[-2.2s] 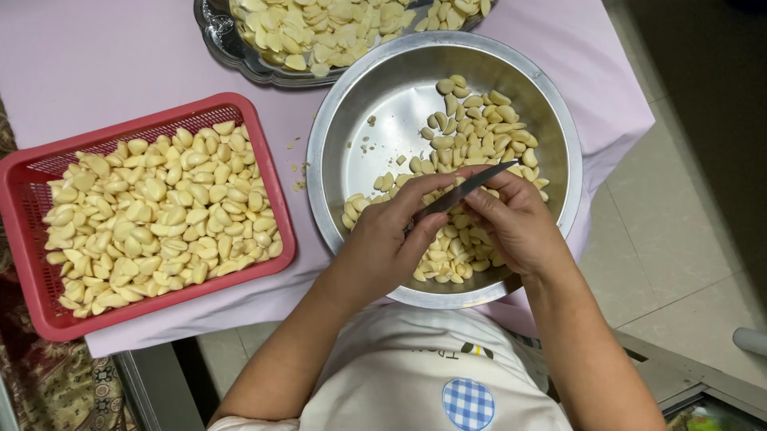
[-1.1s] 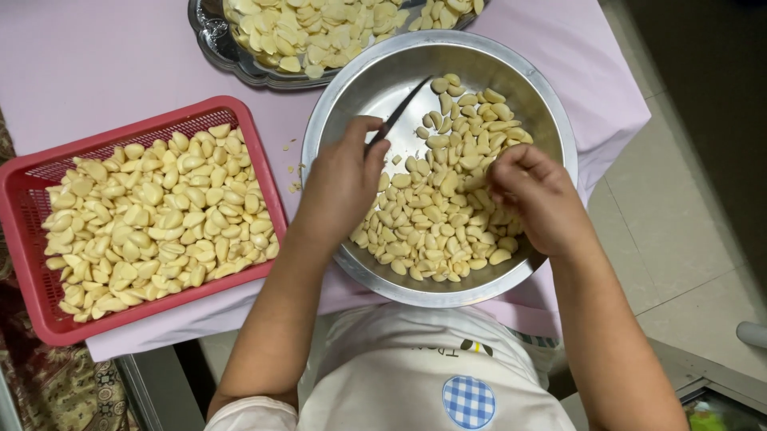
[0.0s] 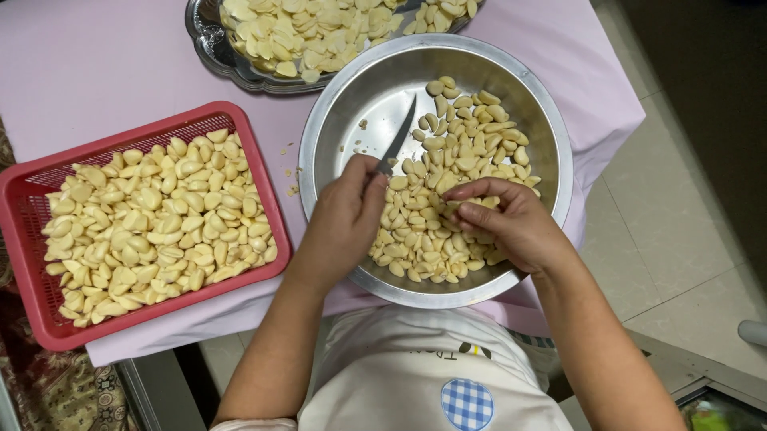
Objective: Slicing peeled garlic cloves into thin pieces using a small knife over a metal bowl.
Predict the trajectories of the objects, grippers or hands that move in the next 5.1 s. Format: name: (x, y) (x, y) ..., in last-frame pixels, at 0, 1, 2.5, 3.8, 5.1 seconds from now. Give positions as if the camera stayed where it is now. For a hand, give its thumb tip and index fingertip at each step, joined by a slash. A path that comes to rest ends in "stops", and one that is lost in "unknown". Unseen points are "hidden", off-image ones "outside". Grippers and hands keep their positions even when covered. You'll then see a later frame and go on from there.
small paring knife: (383, 164) (406, 178) (275, 125) (345, 134) (303, 194)
peeled garlic clove: (453, 204) (421, 182) hidden hidden hidden
left hand: (382, 182)/(391, 182) (412, 190)/(401, 202) (277, 139)/(270, 151) (350, 148)/(342, 130) (338, 206)/(327, 178)
right hand: (460, 209)/(455, 196) (429, 187)/(426, 171) (270, 211)/(250, 194) (380, 197)/(377, 187) (345, 181)/(335, 175)

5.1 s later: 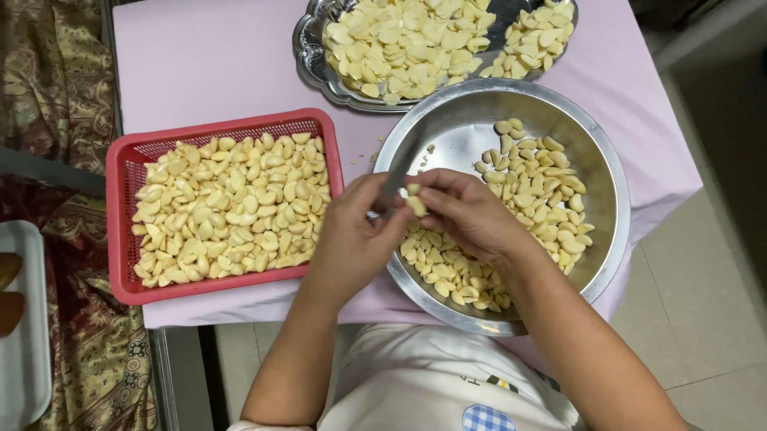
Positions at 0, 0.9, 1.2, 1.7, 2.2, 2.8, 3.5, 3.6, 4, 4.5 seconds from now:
small paring knife: (386, 195) (330, 185) (325, 185) (319, 183) (305, 189) (425, 177) (445, 160) (456, 159) (536, 202) (474, 176)
peeled garlic clove: (416, 205) (347, 197) (339, 199) (337, 198) hidden hidden hidden hidden hidden hidden
peeled garlic clove: hidden hidden hidden hidden hidden hidden (540, 206) (541, 209) (526, 214) (557, 213)
left hand: (415, 212)/(411, 185) (338, 194)/(339, 162) (334, 202)/(329, 162) (329, 205)/(319, 165) (307, 205)/(294, 170) (430, 188)/(431, 156) (435, 173)/(446, 140) (460, 171)/(460, 135) (530, 217)/(546, 173) (475, 187)/(483, 145)
right hand: (418, 192)/(406, 186) (348, 204)/(343, 187) (341, 207)/(334, 190) (338, 206)/(332, 189) (318, 202)/(318, 171) (495, 196)/(499, 180) (552, 213)/(544, 194) (551, 215)/(543, 193) (539, 221)/(531, 200) (567, 210)/(559, 192)

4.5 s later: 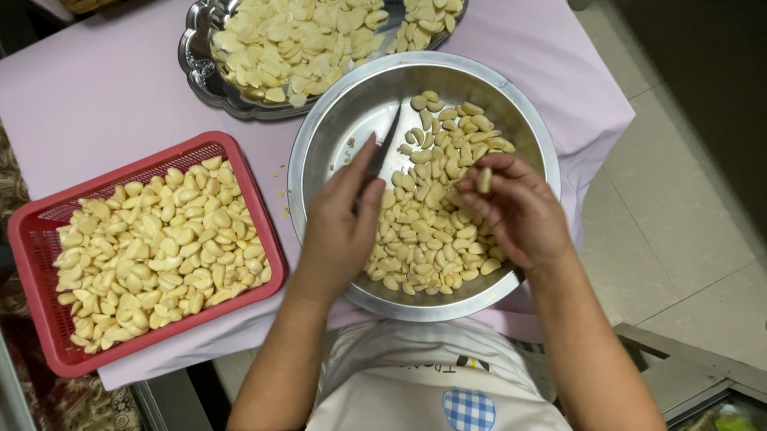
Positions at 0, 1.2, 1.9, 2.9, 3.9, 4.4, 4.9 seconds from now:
small paring knife: (373, 170) (418, 196) (412, 194) (402, 202) (408, 192) (347, 153) (340, 162)
peeled garlic clove: (484, 181) (426, 211) (432, 195) (429, 218) (421, 203) hidden hidden
left hand: (375, 181)/(374, 135) (416, 220)/(420, 168) (404, 210)/(424, 167) (402, 222)/(408, 168) (402, 209)/(413, 165) (352, 161)/(354, 123) (345, 179)/(328, 122)
right hand: (491, 176)/(482, 159) (426, 219)/(425, 201) (433, 185)/(427, 188) (439, 213)/(430, 211) (430, 196)/(420, 193) (403, 230)/(401, 223) (403, 246)/(399, 235)

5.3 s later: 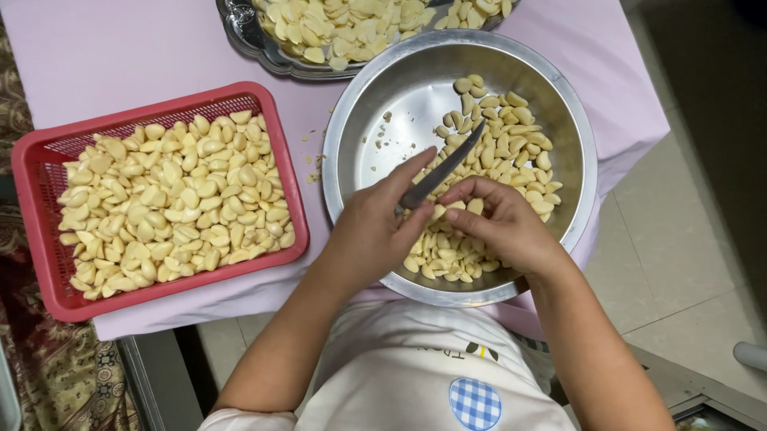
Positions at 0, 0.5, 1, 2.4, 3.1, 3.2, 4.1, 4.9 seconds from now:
small paring knife: (418, 193) (430, 187) (438, 196) (368, 116) (384, 141) (386, 143) (439, 198) (435, 185)
left hand: (427, 214)/(433, 150) (434, 209)/(440, 153) (442, 214)/(447, 164) (369, 127)/(379, 96) (388, 155)/(390, 118) (389, 159)/(391, 122) (445, 214)/(456, 163) (440, 200)/(447, 152)
right hand: (443, 214)/(441, 200) (451, 209)/(450, 193) (448, 212)/(451, 196) (473, 184)/(459, 193) (411, 246)/(408, 231) (407, 242)/(408, 229) (451, 195)/(439, 190) (445, 187)/(437, 186)

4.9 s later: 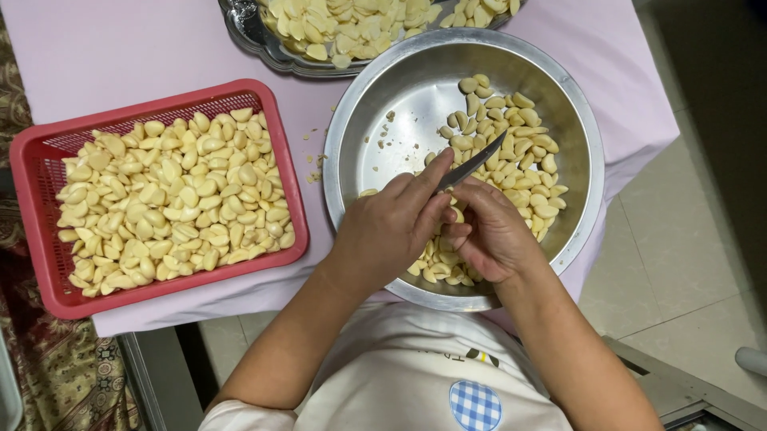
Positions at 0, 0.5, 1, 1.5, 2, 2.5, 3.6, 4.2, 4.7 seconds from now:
small paring knife: (441, 184) (387, 128) (381, 119) (393, 133) (409, 63) (383, 114) (358, 153) (370, 163) (366, 171)
peeled garlic clove: hidden hidden (421, 198) (442, 176) hidden hidden hidden hidden hidden
left hand: (445, 199)/(453, 151) (394, 133)/(398, 111) (386, 133)/(388, 85) (390, 138)/(399, 105) (416, 62)/(402, 31) (385, 124)/(390, 79) (362, 156)/(366, 116) (374, 169)/(378, 126) (359, 174)/(358, 128)
right hand: (450, 186)/(442, 185) (421, 189)/(432, 191) (431, 198)/(417, 182) (455, 167)/(442, 157) (342, 179)/(330, 177) (403, 183)/(395, 174) (373, 220)/(372, 205) (441, 188)/(421, 172) (435, 192)/(426, 166)

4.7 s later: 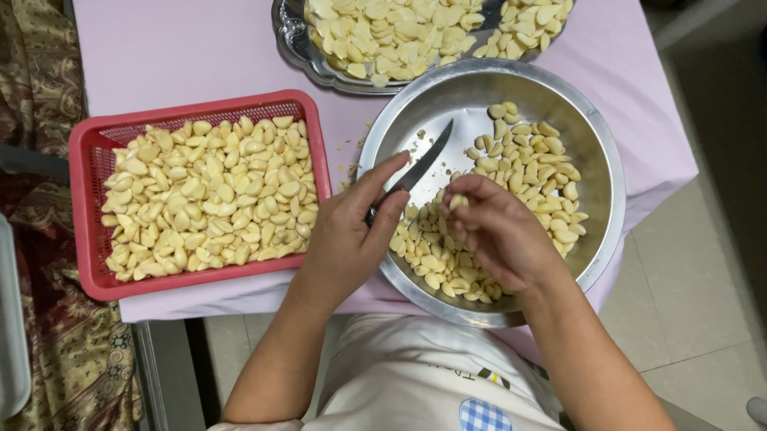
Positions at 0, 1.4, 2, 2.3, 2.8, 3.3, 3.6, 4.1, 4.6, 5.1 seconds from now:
small paring knife: (399, 187) (381, 190) (435, 201) (439, 210) (454, 212) (460, 207) (465, 209) (467, 211) (467, 219) (344, 170)
left hand: (392, 189)/(395, 146) (382, 203)/(382, 160) (433, 211)/(442, 173) (461, 232)/(457, 179) (462, 234)/(477, 176) (467, 228)/(476, 176) (469, 230)/(478, 180) (470, 230)/(484, 182) (467, 231)/(495, 190) (351, 185)/(351, 132)
right hand: (458, 211)/(451, 186) (390, 250)/(398, 262) (479, 210)/(450, 203) (488, 212)/(448, 198) (487, 222)/(454, 199) (473, 219)/(464, 206) (471, 222)/(465, 215) (474, 225)/(468, 218) (473, 227)/(468, 221) (397, 203)/(388, 192)

